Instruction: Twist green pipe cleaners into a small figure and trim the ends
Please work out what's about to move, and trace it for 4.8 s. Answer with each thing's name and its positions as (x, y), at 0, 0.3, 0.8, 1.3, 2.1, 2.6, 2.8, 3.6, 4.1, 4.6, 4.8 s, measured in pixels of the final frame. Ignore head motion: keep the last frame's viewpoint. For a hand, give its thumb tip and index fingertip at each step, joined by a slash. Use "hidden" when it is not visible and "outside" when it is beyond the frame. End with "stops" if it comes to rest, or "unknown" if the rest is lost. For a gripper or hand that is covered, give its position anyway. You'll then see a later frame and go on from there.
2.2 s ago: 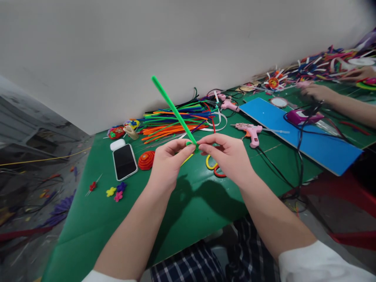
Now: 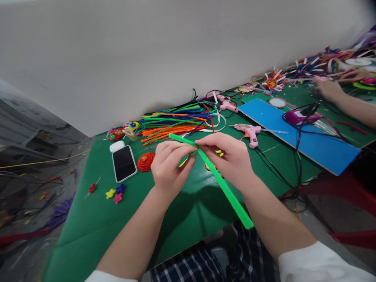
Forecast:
green pipe cleaner: (203, 157) (205, 159) (203, 159) (185, 140) (184, 142) (186, 136) (186, 136) (193, 135) (197, 135) (190, 146) (191, 144)
left hand: (193, 154)/(196, 150) (193, 157)/(199, 154) (192, 154)/(195, 149) (196, 151)/(193, 147) (197, 150)/(192, 148) (196, 151)/(191, 148) (196, 151)/(192, 150) (199, 152)/(192, 143) (196, 149)/(195, 145) (195, 156)/(194, 157) (194, 154)/(194, 153)
right hand: (205, 148)/(196, 146) (205, 148)/(196, 148) (203, 148)/(195, 144) (201, 148)/(196, 145) (200, 146)/(198, 149) (201, 150)/(194, 147) (200, 150)/(196, 150) (200, 146)/(200, 150) (200, 147)/(201, 150) (197, 158)/(197, 161) (196, 157)/(197, 159)

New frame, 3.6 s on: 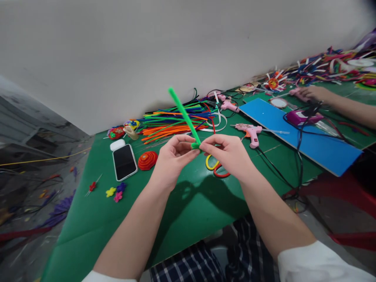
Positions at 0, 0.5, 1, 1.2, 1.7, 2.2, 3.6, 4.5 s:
green pipe cleaner: (194, 134) (198, 134) (192, 145) (193, 143) (202, 138) (201, 137) (203, 151) (195, 153)
left hand: (200, 151)/(194, 142) (198, 149)/(196, 144) (196, 156)/(195, 156) (196, 154)/(195, 153) (197, 154)/(199, 149) (195, 154)/(199, 154) (196, 149)/(194, 155) (192, 150)/(191, 144)
right hand: (201, 145)/(201, 149) (201, 146)/(202, 149) (198, 157)/(199, 161) (197, 156)/(199, 158) (202, 146)/(203, 150) (201, 148)/(202, 150) (203, 149)/(194, 146) (210, 150)/(197, 152)

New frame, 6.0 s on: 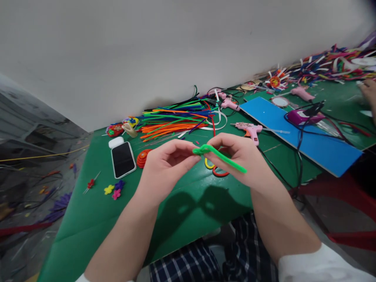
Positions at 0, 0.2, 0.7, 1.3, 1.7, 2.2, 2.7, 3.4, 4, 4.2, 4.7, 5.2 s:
green pipe cleaner: (207, 149) (208, 151) (207, 151) (205, 147) (198, 149) (195, 152) (194, 153) (194, 149) (197, 152) (197, 152) (197, 153) (197, 148)
left hand: (201, 158)/(196, 149) (200, 159)/(197, 153) (198, 158)/(197, 145) (201, 159)/(200, 145) (194, 151)/(194, 147) (196, 154)/(197, 152) (194, 156)/(197, 155) (195, 154)/(197, 144) (191, 157)/(200, 149) (191, 156)/(198, 150) (192, 155)/(199, 149) (193, 152)/(195, 135)
right hand: (207, 158)/(204, 155) (206, 158)/(205, 157) (200, 156)/(205, 157) (203, 152)/(204, 158) (212, 144)/(203, 138) (204, 151)/(197, 151) (202, 151)/(198, 154) (205, 149)/(200, 148) (202, 149)/(197, 145) (200, 148)/(199, 148) (199, 148)/(198, 148) (204, 152)/(191, 145)

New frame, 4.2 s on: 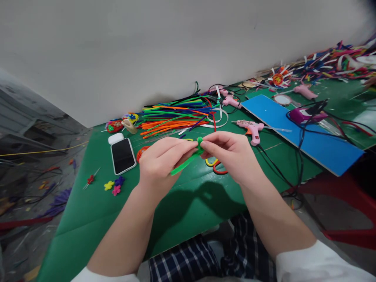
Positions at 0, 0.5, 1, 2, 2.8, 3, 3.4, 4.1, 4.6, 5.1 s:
green pipe cleaner: (199, 149) (198, 150) (199, 144) (190, 142) (193, 144) (194, 144) (200, 143) (197, 145) stops
left hand: (192, 153)/(200, 146) (193, 152)/(201, 146) (195, 149)/(197, 131) (187, 142)/(186, 126) (191, 149)/(194, 136) (192, 150)/(196, 135) (196, 146)/(191, 122) (200, 150)/(196, 127) (200, 151)/(200, 130) (195, 151)/(197, 135)
right hand: (202, 144)/(200, 144) (201, 145)/(199, 145) (206, 149)/(193, 142) (183, 165)/(195, 155) (196, 147)/(197, 150) (198, 146)/(198, 145) (205, 141)/(200, 140) (200, 143)/(199, 143) (200, 146)/(198, 147) (203, 147)/(197, 145)

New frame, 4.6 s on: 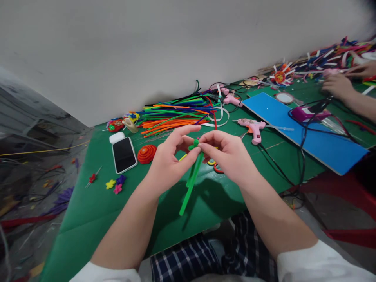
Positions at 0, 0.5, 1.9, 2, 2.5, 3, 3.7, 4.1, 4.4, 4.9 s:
green pipe cleaner: (196, 146) (195, 144) (193, 144) (193, 143) (194, 144) (197, 139) (194, 144) (194, 138) (195, 137) (199, 137)
left hand: (200, 150)/(200, 129) (196, 149)/(197, 134) (195, 147)/(190, 135) (196, 146)/(191, 135) (199, 151)/(196, 132) (196, 144)/(194, 129) (193, 145)/(191, 135) (194, 139)/(189, 142) (197, 139)/(191, 137) (201, 144)/(199, 140)
right hand: (200, 145)/(199, 146) (203, 146)/(197, 144) (198, 145)/(204, 145) (199, 144)/(202, 145) (201, 138)/(202, 143) (202, 136)/(202, 144) (202, 142)/(198, 129) (200, 140)/(198, 146) (200, 139)/(200, 135) (202, 138)/(202, 135)

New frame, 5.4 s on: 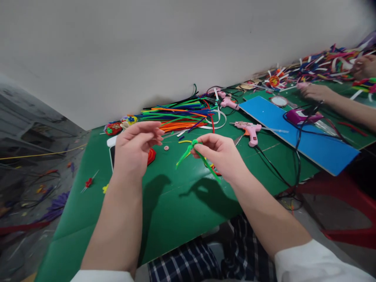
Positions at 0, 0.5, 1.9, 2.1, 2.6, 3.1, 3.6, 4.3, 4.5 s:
left hand: (158, 133)/(163, 125) (188, 148)/(187, 154) (191, 150)/(195, 146) (190, 149)/(198, 143) (193, 153)/(197, 142) (186, 139)/(187, 140) (193, 146)/(193, 142) (191, 146)/(198, 142) (192, 146)/(195, 140)
right hand: (194, 146)/(196, 145) (191, 153)/(184, 147) (195, 149)/(196, 152) (195, 146)/(195, 149) (200, 142)/(205, 148) (194, 145)/(196, 147) (200, 138)/(198, 143) (202, 136)/(203, 140) (203, 136)/(203, 140)

